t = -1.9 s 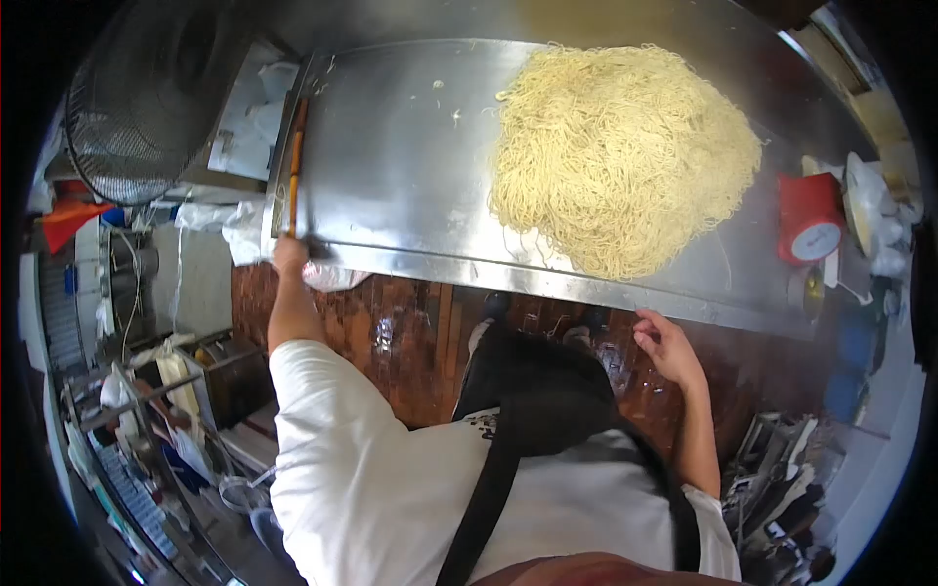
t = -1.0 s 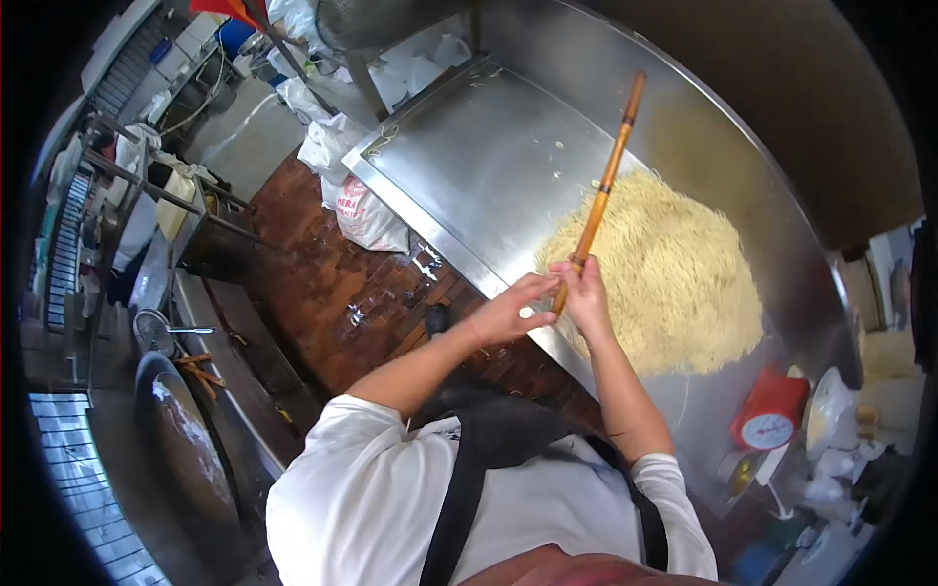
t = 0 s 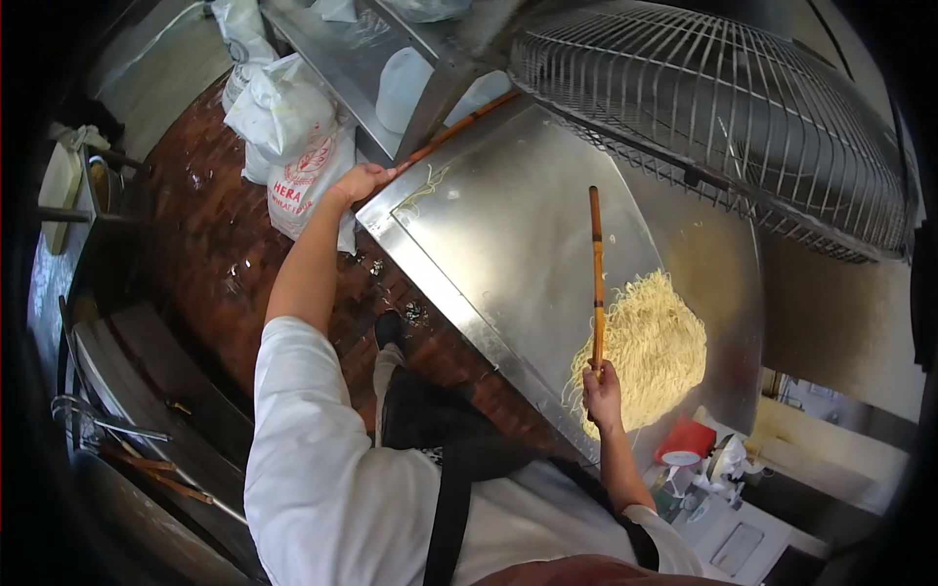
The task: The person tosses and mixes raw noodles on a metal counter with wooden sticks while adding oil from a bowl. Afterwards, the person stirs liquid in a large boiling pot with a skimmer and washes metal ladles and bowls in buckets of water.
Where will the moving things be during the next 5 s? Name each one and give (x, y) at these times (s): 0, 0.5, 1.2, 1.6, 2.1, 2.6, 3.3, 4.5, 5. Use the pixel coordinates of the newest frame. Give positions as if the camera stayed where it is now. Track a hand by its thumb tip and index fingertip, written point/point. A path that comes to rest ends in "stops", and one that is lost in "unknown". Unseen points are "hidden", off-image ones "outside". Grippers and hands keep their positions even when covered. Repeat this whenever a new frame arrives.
light bamboo stick with dark rings: (599, 300) (600, 332) (669, 433) (673, 465) (696, 438) (699, 477) (713, 483) (706, 477) (680, 404)
darker brown wooden stick: (444, 136) (445, 137) (601, 409) (642, 443) (647, 421) (653, 466) (677, 444) (655, 450) (624, 381)
left hand: (395, 172)/(393, 185) (396, 177)/(380, 176) (557, 459)/(544, 460) (617, 480)/(622, 464) (647, 445)/(652, 429) (652, 483)/(654, 471) (658, 485)/(665, 463) (614, 500)/(609, 472) (632, 404)/(631, 388)
right hand: (586, 371)/(589, 365) (590, 397)/(593, 393) (641, 473)/(642, 468) (657, 491)/(654, 487) (682, 449)/(679, 446) (688, 482)/(686, 481) (705, 520)/(710, 511) (707, 516)/(711, 508) (672, 425)/(672, 416)

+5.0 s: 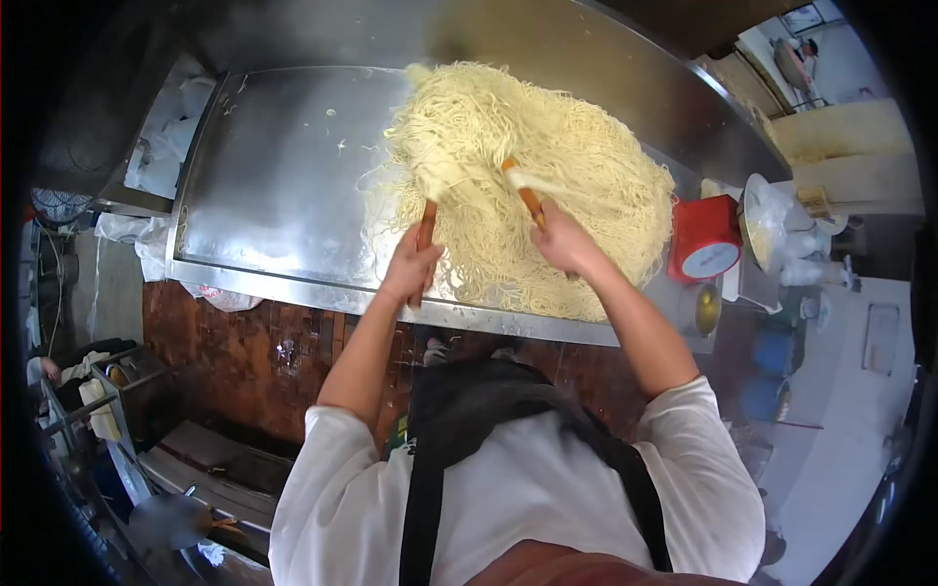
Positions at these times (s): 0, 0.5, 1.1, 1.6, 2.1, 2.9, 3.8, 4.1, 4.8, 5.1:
light bamboo stick with dark rings: (525, 193) (439, 141) (467, 218) (652, 280) (610, 252) (601, 286) (682, 363) (654, 312) (662, 331) (662, 331)
darker brown wooden stick: (427, 227) (330, 185) (298, 307) (393, 240) (515, 227) (484, 272) (479, 293) (537, 292) (529, 295) (529, 295)
left hand: (443, 246)/(437, 228) (348, 199)/(343, 193) (297, 415)/(286, 372) (373, 346)/(361, 295) (534, 275)/(528, 243) (495, 331)/(497, 291) (464, 367)/(472, 324) (542, 336)/(551, 299) (695, 319)/(681, 314) (699, 310)/(690, 310)
right hand: (533, 232)/(538, 219) (445, 178)/(457, 167) (497, 263)/(477, 218) (697, 358)/(696, 336) (604, 292)/(608, 288) (615, 345)/(615, 331) (688, 414)/(692, 401) (644, 357)/(653, 350) (698, 325)/(692, 323) (698, 330)/(694, 334)

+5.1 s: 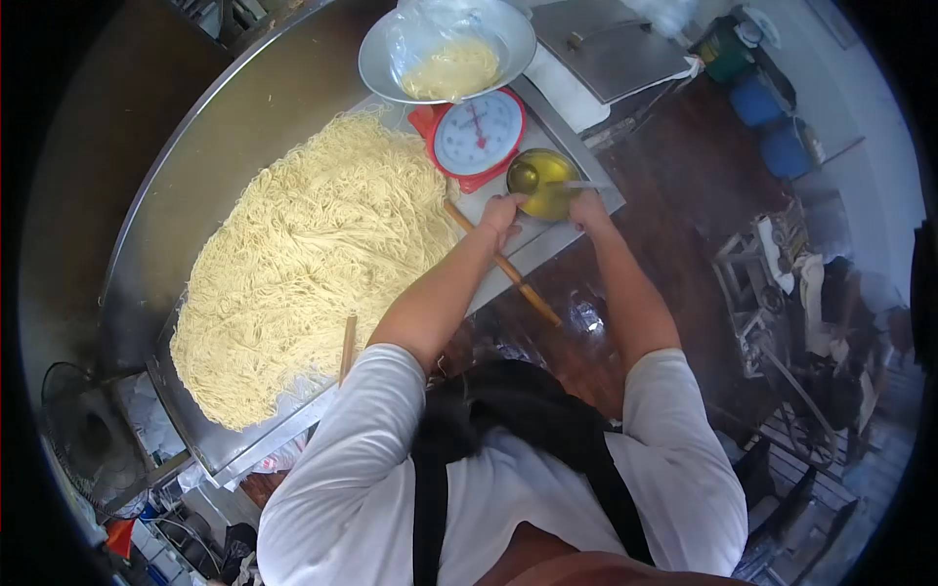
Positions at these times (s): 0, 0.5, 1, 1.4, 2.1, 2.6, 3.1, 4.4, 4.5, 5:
small steel oil bowl: (542, 185) (490, 200) (262, 375) (214, 424) (200, 337) (261, 262) (393, 267) (270, 360) (290, 349) (383, 254)
small metal ladle: (548, 182) (493, 196) (264, 382) (183, 423) (193, 343) (261, 249) (404, 276) (268, 381) (298, 365) (413, 272)
left hand: (524, 195)/(522, 202) (469, 240)/(484, 233) (271, 407)/(278, 394) (222, 435)/(226, 426) (198, 351)/(207, 342) (252, 273)/(262, 269) (373, 282)/(384, 273) (263, 379)/(273, 374) (282, 366)/(290, 363) (369, 277)/(380, 271)
right hand: (568, 203)/(570, 211) (523, 205)/(541, 194) (249, 354)/(254, 355) (180, 407)/(188, 406) (195, 328)/(204, 322) (287, 216)/(289, 224) (435, 252)/(435, 248) (287, 362)/(289, 351) (315, 347)/(316, 334) (432, 292)/(428, 269)

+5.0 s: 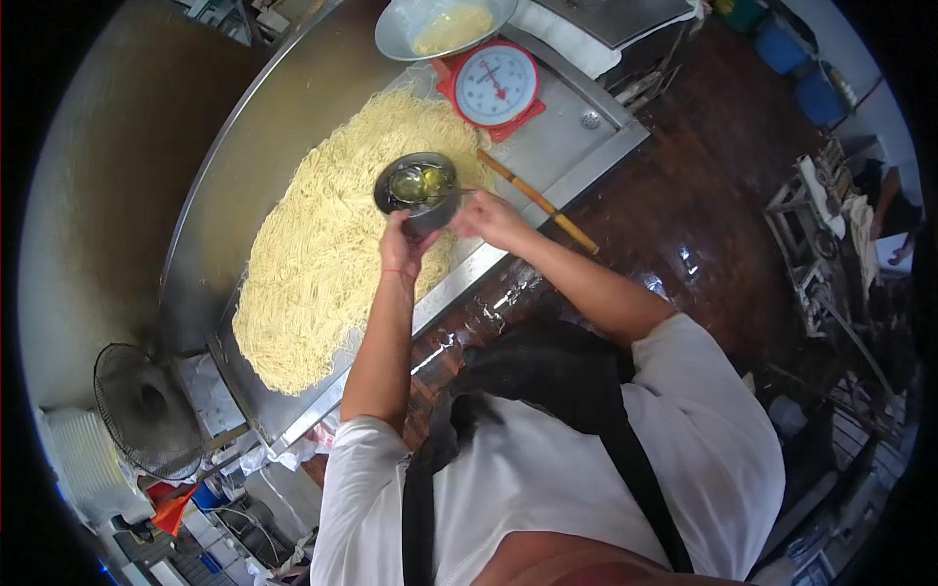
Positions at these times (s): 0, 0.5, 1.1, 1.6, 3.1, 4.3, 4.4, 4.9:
light bamboo stick with dark rings: (538, 199) (539, 200) (509, 212) (457, 191) (414, 174) (454, 232) (428, 227) (447, 232)
darker brown wooden stick: (398, 327) (398, 327) (400, 304) (261, 337) (352, 259) (375, 281) (375, 275) (353, 317)
small steel oil bowl: (418, 192) (549, 136) (565, 126) stops
small metal ladle: (437, 189) (560, 134) stops
left hand: (405, 210)/(417, 208) (535, 144)/(534, 149) (412, 313)/(402, 318) (258, 389)/(256, 388) (361, 268)/(355, 263) (382, 298)/(374, 287) (383, 281)/(377, 275) (352, 350)/(351, 325)
right hand: (461, 214)/(458, 198) (574, 235)/(576, 213) (507, 247)/(512, 245) (528, 282)/(539, 245) (409, 214)/(418, 204) (463, 272)/(468, 259) (431, 269)/(438, 255) (463, 281)/(467, 248)

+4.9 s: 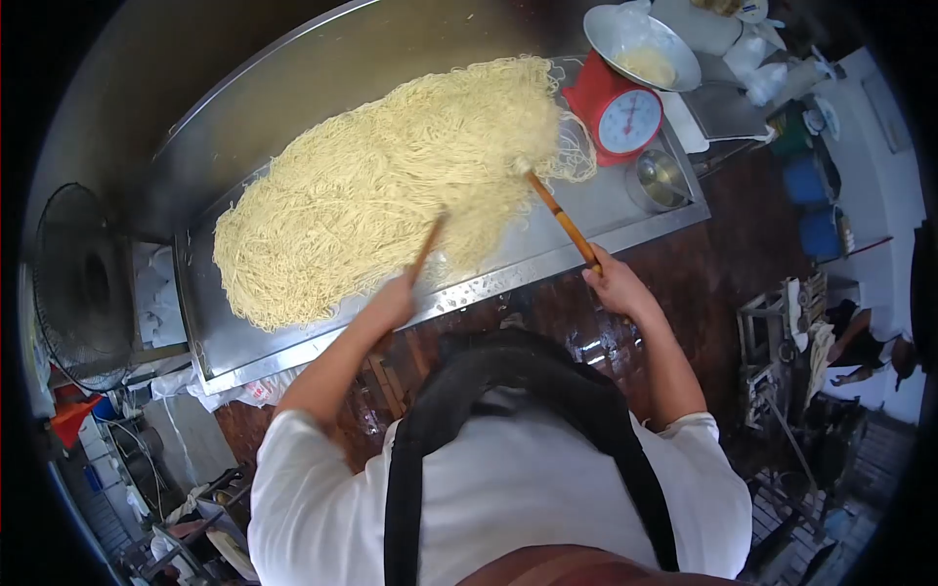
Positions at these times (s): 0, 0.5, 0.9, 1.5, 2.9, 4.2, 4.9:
light bamboo stick with dark rings: (564, 221) (671, 237) (515, 150) (394, 195) (326, 187) (355, 249) (351, 274)
darker brown wooden stick: (418, 264) (289, 275) (306, 268) (359, 226) (206, 320) (221, 352) (234, 327)
left hand: (409, 300)/(413, 271) (277, 324)/(282, 296) (295, 321)/(296, 290) (374, 237)/(364, 226) (207, 368)/(208, 357) (229, 411)/(227, 401) (225, 381)/(223, 370)
right hand: (587, 272)/(593, 244) (719, 328)/(727, 301) (587, 196)/(584, 181) (410, 218)/(416, 208) (364, 248)/(375, 227) (400, 291)/(401, 274) (404, 313)/(403, 286)

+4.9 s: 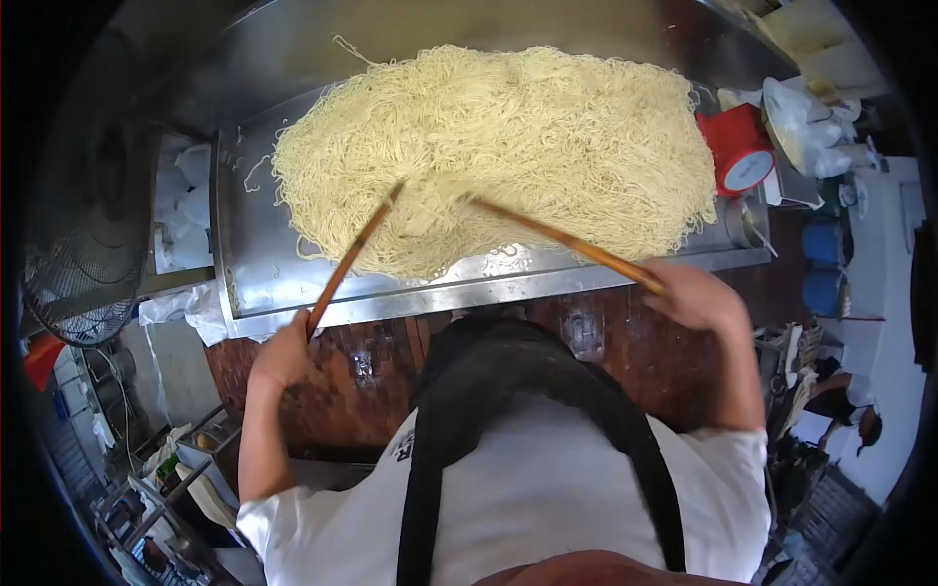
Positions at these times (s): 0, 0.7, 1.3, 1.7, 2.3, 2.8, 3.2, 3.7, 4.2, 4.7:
light bamboo stick with dark rings: (572, 242) (540, 187) (630, 171) (601, 195) (624, 261) (580, 249) (560, 306) hidden hidden hidden
darker brown wooden stick: (344, 265) (473, 215) (486, 229) (546, 238) (442, 285) (489, 255) (455, 334) hidden hidden hidden
left hand: (317, 339)/(311, 322) (495, 221)/(484, 217) (477, 274)/(466, 256) (560, 250)/(552, 240) (424, 336)/(425, 311) (500, 287)/(472, 264) (437, 369)/(396, 356) (402, 520)/(392, 532) (383, 548)/(393, 552) (323, 539)/(333, 552)
right hand: (644, 302)/(639, 273) (546, 228)/(551, 211) (647, 206)/(644, 195) (608, 233)/(609, 218) (639, 317)/(642, 302) (582, 296)/(592, 285) (524, 296)/(512, 276) (354, 504)/(341, 501) (323, 534)/(310, 526) (309, 525)/(305, 519)

